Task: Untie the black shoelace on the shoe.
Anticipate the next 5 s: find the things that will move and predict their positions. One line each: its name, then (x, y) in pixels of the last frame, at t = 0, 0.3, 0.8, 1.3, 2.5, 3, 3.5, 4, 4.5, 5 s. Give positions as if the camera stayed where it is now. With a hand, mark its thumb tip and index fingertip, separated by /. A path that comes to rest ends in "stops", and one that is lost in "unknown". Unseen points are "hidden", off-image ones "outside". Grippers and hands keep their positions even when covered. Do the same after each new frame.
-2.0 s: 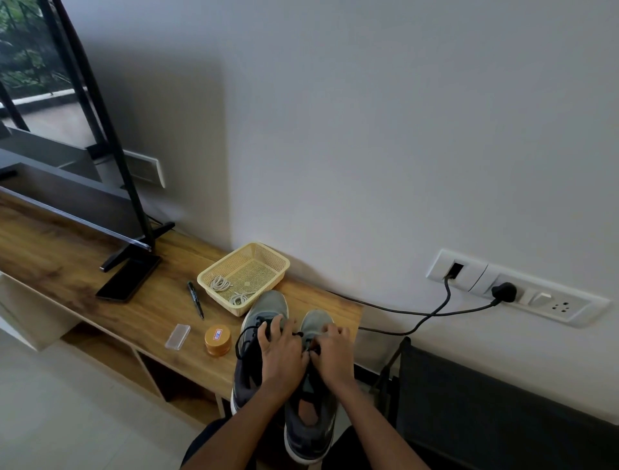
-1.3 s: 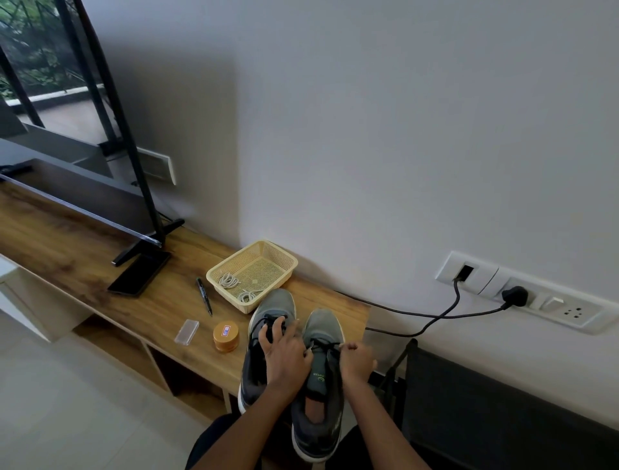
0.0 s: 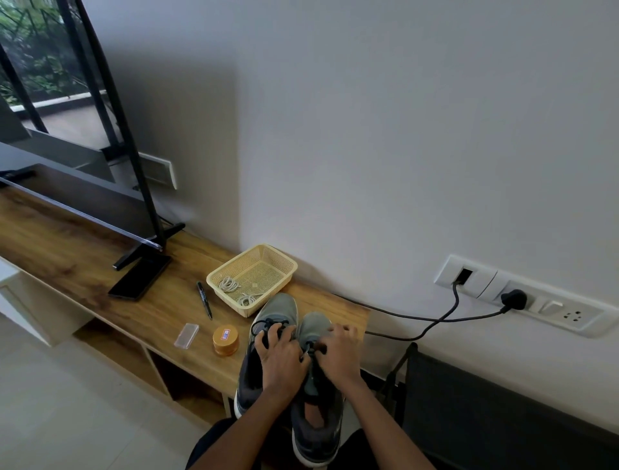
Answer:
black shoelace: (317, 348) (319, 343) (331, 351) (330, 347) (324, 347) (342, 367) (329, 355) (334, 343) (329, 354) (329, 361)
left hand: (307, 349)/(302, 353) (308, 347)/(303, 350) (311, 345)/(304, 350) (308, 346)/(302, 352) (308, 345)/(298, 341) (310, 345)/(300, 338) (320, 345)/(325, 339) (321, 335)/(320, 335) (322, 345)/(332, 337) (316, 353)/(326, 362)
right hand: (317, 343)/(315, 339) (327, 338)/(327, 341) (345, 335)/(348, 325) (346, 334)/(344, 336) (348, 340)/(346, 344) (374, 355)/(372, 352) (318, 379)/(329, 357) (322, 376)/(329, 357) (331, 369)/(329, 355) (322, 371)/(340, 350)

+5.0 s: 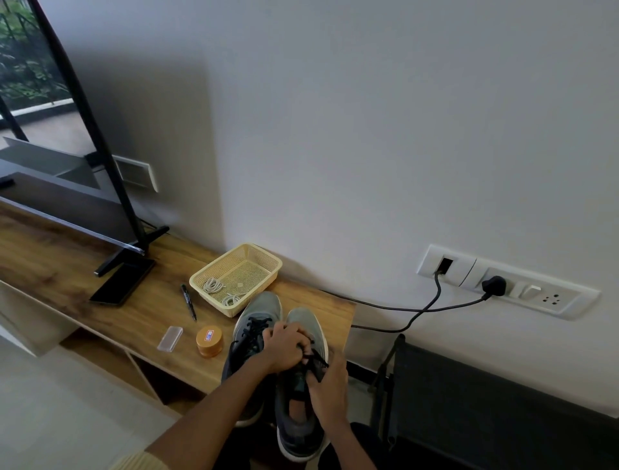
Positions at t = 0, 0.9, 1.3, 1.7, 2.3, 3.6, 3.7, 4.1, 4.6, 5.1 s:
black shoelace: (314, 357) (312, 349) (315, 352) (315, 350) (313, 353) (295, 338) (288, 334) (311, 353) (295, 336) (312, 355)
left hand: (299, 349)/(310, 357) (305, 339)/(310, 334) (303, 331)/(297, 328) (300, 323)/(300, 317) (299, 330)/(299, 326) (267, 310)/(261, 295) (252, 304)/(246, 293) (308, 342)/(307, 335) (276, 316)/(279, 317) (298, 335)/(303, 318)
right hand: (306, 366)/(324, 345) (304, 352)/(304, 355) (318, 356)/(313, 370) (320, 355)/(316, 361) (311, 364)/(312, 367) (314, 371)/(322, 356) (312, 371)/(320, 358) (308, 372)/(318, 359) (310, 370)/(317, 358) (308, 372)/(316, 364)

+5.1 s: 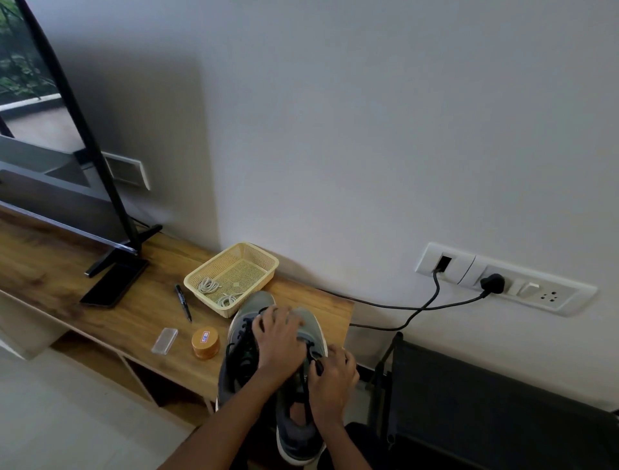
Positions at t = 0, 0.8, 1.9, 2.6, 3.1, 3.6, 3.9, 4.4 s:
black shoelace: (311, 356) (284, 330) (310, 341) (299, 340) (295, 339) (305, 336) (299, 339) (321, 341)
left hand: (297, 336)/(302, 319) (256, 317)/(254, 316) (292, 356)/(283, 348) (295, 342)/(286, 339) (293, 341)/(287, 342) (295, 365)/(286, 368) (294, 352)/(288, 356) (295, 342)/(291, 346)
right hand: (307, 374)/(315, 365) (309, 381)/(317, 375) (330, 335)/(323, 336) (301, 339)/(304, 331) (313, 334)/(313, 336) (305, 337)/(304, 329) (308, 332)/(310, 333) (342, 340)/(342, 336)

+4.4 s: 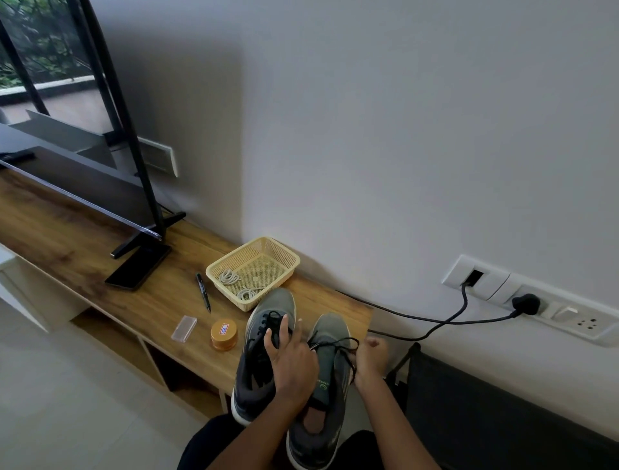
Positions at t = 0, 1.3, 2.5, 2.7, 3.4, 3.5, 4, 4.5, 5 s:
black shoelace: (339, 345) (318, 344) (317, 344) (319, 344) (318, 346) (315, 346) (336, 342) (357, 372) (344, 358)
left hand: (315, 344)/(310, 348) (312, 345)/(306, 343) (309, 355)/(305, 342) (308, 345)/(306, 331) (309, 346)/(306, 338) (308, 346)/(306, 336) (310, 344)/(307, 339) (309, 344)/(298, 346) (331, 346)/(321, 354)
right hand: (362, 346)/(362, 342) (325, 346)/(322, 339) (326, 341)/(324, 336) (337, 335)/(338, 337) (327, 341)/(326, 336) (328, 341)/(326, 342) (345, 344)/(346, 340) (372, 340)/(371, 342) (357, 345)/(351, 344)

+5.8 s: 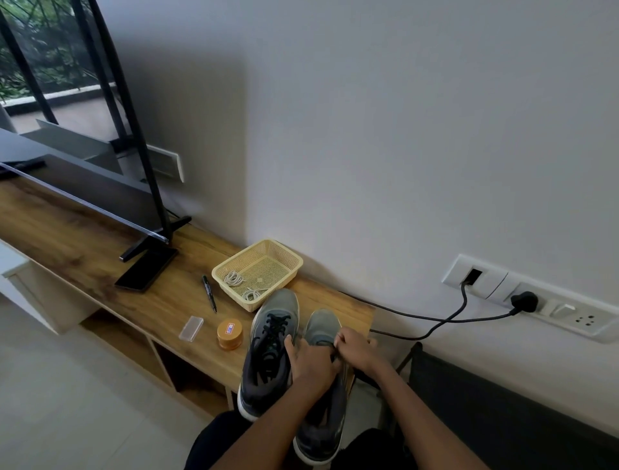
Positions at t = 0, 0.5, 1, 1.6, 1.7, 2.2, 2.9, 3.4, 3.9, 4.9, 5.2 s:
black shoelace: (338, 353) (346, 357) (344, 353) (315, 339) (314, 341) (337, 350) (332, 350) (329, 347) (337, 352) (334, 352) (317, 353)
left hand: (336, 354)/(328, 360) (330, 348)/(325, 357) (318, 338)/(321, 350) (278, 319)/(285, 325) (276, 322)/(282, 323) (316, 331)/(315, 325) (319, 327)/(321, 319) (318, 317)/(315, 313) (323, 332)/(324, 328) (323, 334)/(323, 329) (309, 324)/(304, 311)
right hand: (340, 340)/(336, 347) (345, 350)/(344, 357) (341, 361)/(339, 367) (342, 355)/(340, 366) (340, 356)/(338, 369) (341, 356)/(338, 369) (340, 356)/(336, 367) (332, 368)/(334, 369) (326, 374)/(332, 367) (329, 367)/(334, 362) (334, 368)/(338, 368)

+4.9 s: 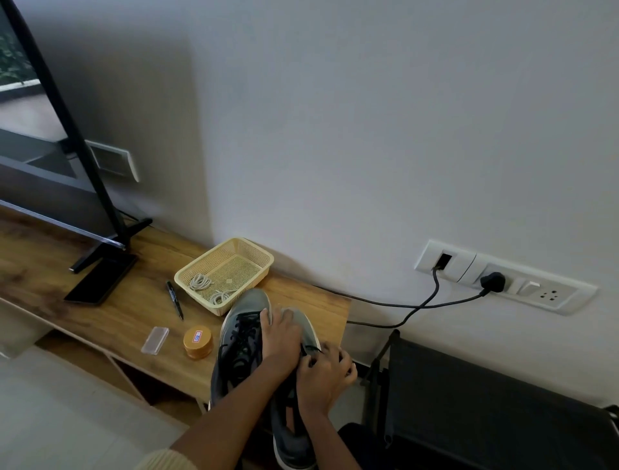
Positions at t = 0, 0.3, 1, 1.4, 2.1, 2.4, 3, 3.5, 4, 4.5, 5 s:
black shoelace: (309, 351) (291, 353) (231, 315) (232, 315) (279, 324) (286, 321) (319, 452) (295, 406) (297, 433) (282, 457) (270, 391)
left hand: (297, 333)/(296, 328) (281, 324)/(276, 311) (290, 329)/(291, 325) (288, 330)/(291, 331) (294, 308)/(291, 301) (275, 267)/(277, 238) (297, 459)/(316, 417) (181, 379)/(214, 396) (275, 423)/(299, 467) (156, 366)/(179, 375) (223, 369)/(223, 407)
right hand: (305, 366)/(309, 360) (310, 367)/(313, 366) (305, 368)/(309, 361) (314, 356)/(312, 361) (293, 341)/(292, 325) (275, 341)/(272, 327) (321, 383)/(312, 382) (345, 408)/(346, 407) (303, 422)/(300, 400) (332, 441)/(328, 452) (335, 416)/(333, 421)

